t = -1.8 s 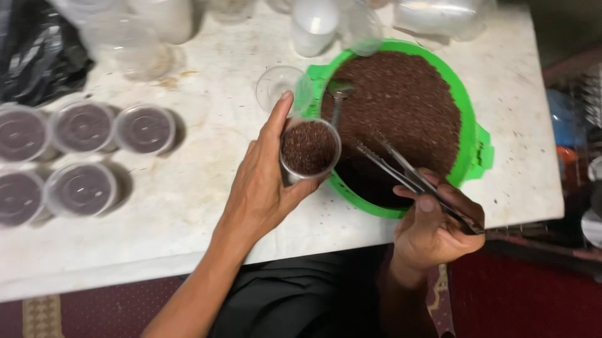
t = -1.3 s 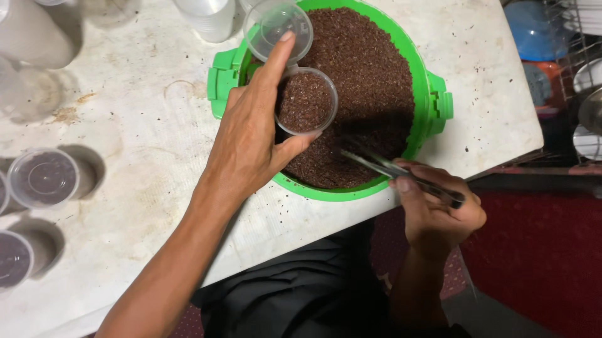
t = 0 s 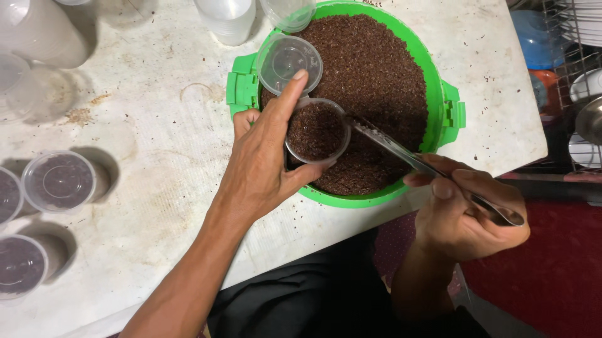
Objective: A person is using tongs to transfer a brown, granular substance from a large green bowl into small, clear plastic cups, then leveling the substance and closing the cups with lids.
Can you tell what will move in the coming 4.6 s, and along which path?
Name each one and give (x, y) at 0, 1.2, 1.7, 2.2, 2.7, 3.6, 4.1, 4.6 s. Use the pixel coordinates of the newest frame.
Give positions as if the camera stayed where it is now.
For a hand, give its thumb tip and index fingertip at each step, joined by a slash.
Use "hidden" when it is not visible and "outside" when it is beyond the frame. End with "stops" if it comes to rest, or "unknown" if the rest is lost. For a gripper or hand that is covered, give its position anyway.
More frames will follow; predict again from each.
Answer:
metal tongs: (435, 173) (437, 185) (387, 178) (420, 179) (412, 186) (404, 184) (441, 185) (418, 176)
right hand: (450, 170)/(460, 178) (443, 179)/(442, 178) (383, 177)/(391, 174) (420, 170)/(420, 185) (417, 182)/(428, 185) (408, 183)/(418, 188) (458, 187)/(468, 192) (413, 174)/(426, 168)

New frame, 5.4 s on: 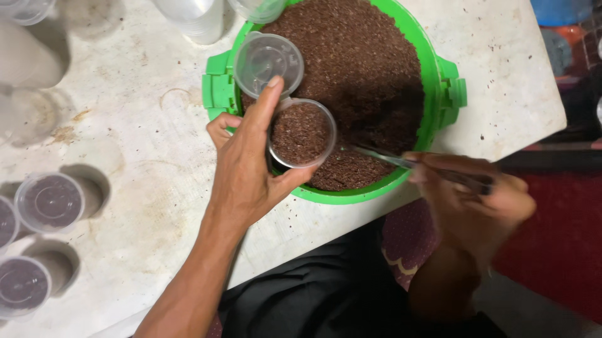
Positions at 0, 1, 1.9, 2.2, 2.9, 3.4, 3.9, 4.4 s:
clear plastic cup with hinged lid: (301, 133) (294, 131) (293, 130) (297, 131) (291, 123) (296, 127) (306, 134) (304, 134)
metal tongs: (420, 167) (374, 178) (371, 174) (381, 174) (390, 152) (454, 150) (398, 158) (403, 165)
left hand: (319, 164)/(276, 87) (318, 159)/(239, 76) (317, 157)/(239, 77) (320, 159)/(246, 76) (317, 151)/(237, 67) (323, 155)/(249, 72) (325, 164)/(262, 80) (323, 163)/(260, 78)
right hand: (415, 161)/(421, 163) (375, 184)/(393, 184) (377, 181)/(391, 178) (387, 179)/(401, 179) (386, 150)/(394, 146) (460, 119)/(460, 132) (395, 163)/(417, 163) (406, 162)/(419, 165)

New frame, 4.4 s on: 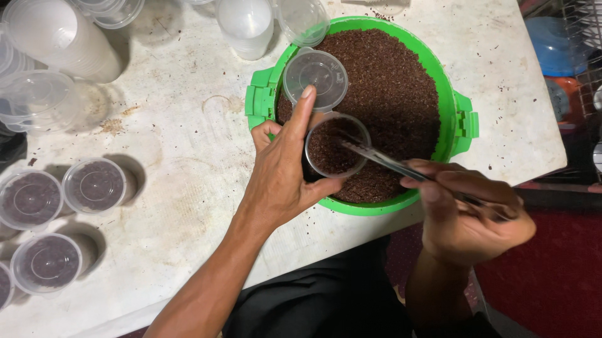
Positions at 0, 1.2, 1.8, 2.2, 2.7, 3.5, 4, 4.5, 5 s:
clear plastic cup with hinged lid: (337, 146) (331, 141) (336, 144) (333, 141) (330, 140) (330, 139) (335, 144) (330, 140) (325, 133)
metal tongs: (426, 180) (430, 188) (403, 177) (396, 193) (419, 183) (429, 196) (424, 175) (424, 187) (454, 181)
left hand: (349, 174)/(308, 92) (347, 170)/(297, 86) (349, 175)/(305, 91) (350, 171)/(300, 87) (345, 171)/(294, 86) (347, 170)/(292, 83) (346, 176)/(302, 89) (348, 169)/(295, 85) (346, 161)/(289, 82)
right hand: (430, 177)/(440, 181) (435, 184)/(446, 191) (402, 179)/(414, 177) (394, 194)/(412, 197) (422, 183)/(433, 186) (434, 193)/(445, 203) (428, 176)/(438, 176) (428, 186)/(437, 188) (457, 169)/(453, 172)

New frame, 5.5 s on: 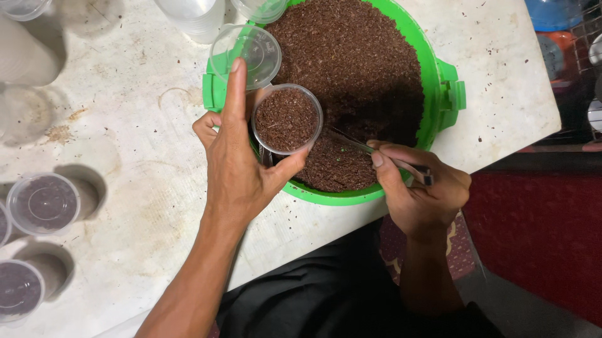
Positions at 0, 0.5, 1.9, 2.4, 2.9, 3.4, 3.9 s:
clear plastic cup with hinged lid: (287, 119) (285, 122) (260, 118) (269, 120) (271, 119) (272, 120) (277, 122)
metal tongs: (381, 154) (432, 169) (390, 156) (413, 153) (408, 173) (403, 172) (404, 176)
left hand: (313, 147)/(238, 67) (311, 148)/(235, 68) (297, 146)/(189, 60) (303, 150)/(202, 62) (303, 150)/(208, 62) (305, 150)/(209, 61) (306, 152)/(216, 64)
right hand: (377, 150)/(382, 149) (447, 163)/(452, 166) (402, 162)/(411, 149) (427, 156)/(436, 147) (414, 180)/(416, 185) (405, 184)/(413, 193) (404, 183)/(415, 179)

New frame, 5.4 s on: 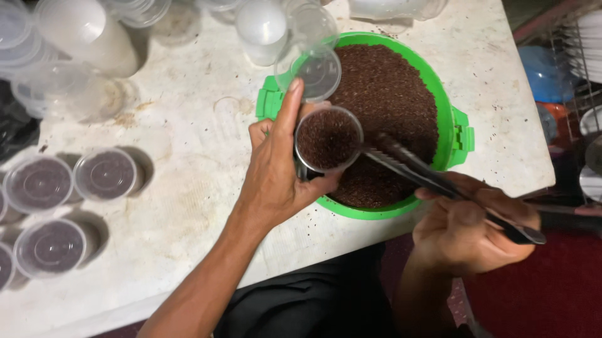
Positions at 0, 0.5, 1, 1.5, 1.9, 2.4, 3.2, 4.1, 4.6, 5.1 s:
clear plastic cup with hinged lid: (328, 139) (209, 208) (209, 210) (203, 210) (199, 210) (200, 208) (208, 208) (205, 206) (198, 205) (192, 206)
metal tongs: (451, 190) (352, 193) (335, 197) (334, 198) (335, 199) (338, 199) (314, 200) (303, 194) (299, 197) (305, 195)
left hand: (348, 167)/(294, 86) (231, 227)/(165, 177) (230, 234)/(168, 180) (232, 222)/(146, 182) (241, 220)/(150, 181) (228, 218)/(147, 181) (234, 224)/(160, 184) (234, 226)/(153, 179) (228, 226)/(147, 182) (221, 221)/(138, 183)
right hand: (472, 203)/(484, 200) (368, 203)/(384, 190) (350, 206)/(362, 192) (350, 208)/(365, 194) (351, 207)/(365, 195) (353, 209)/(366, 196) (327, 209)/(339, 197) (313, 197)/(323, 190) (311, 202)/(323, 190) (316, 200)/(330, 188)

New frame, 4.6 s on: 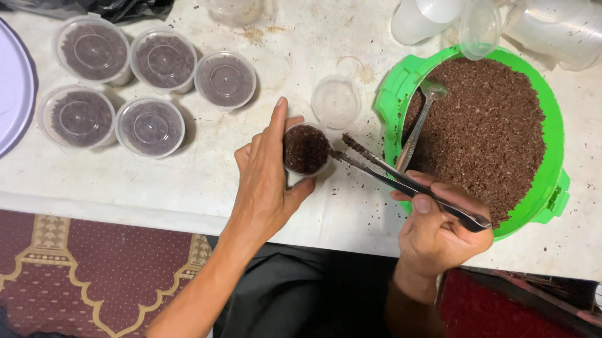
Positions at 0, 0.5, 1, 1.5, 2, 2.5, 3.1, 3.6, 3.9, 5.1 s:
left hand: (315, 182)/(280, 105) (316, 174)/(274, 102) (329, 176)/(271, 97) (320, 180)/(269, 97) (321, 176)/(281, 100) (318, 178)/(277, 100) (321, 183)/(278, 105) (320, 183)/(274, 103) (319, 185)/(271, 108) (327, 181)/(264, 107)
right hand: (425, 196)/(441, 190) (430, 196)/(445, 190) (434, 200)/(448, 190) (423, 195)/(438, 185) (424, 195)/(433, 186) (427, 201)/(437, 190) (437, 202)/(451, 196) stops

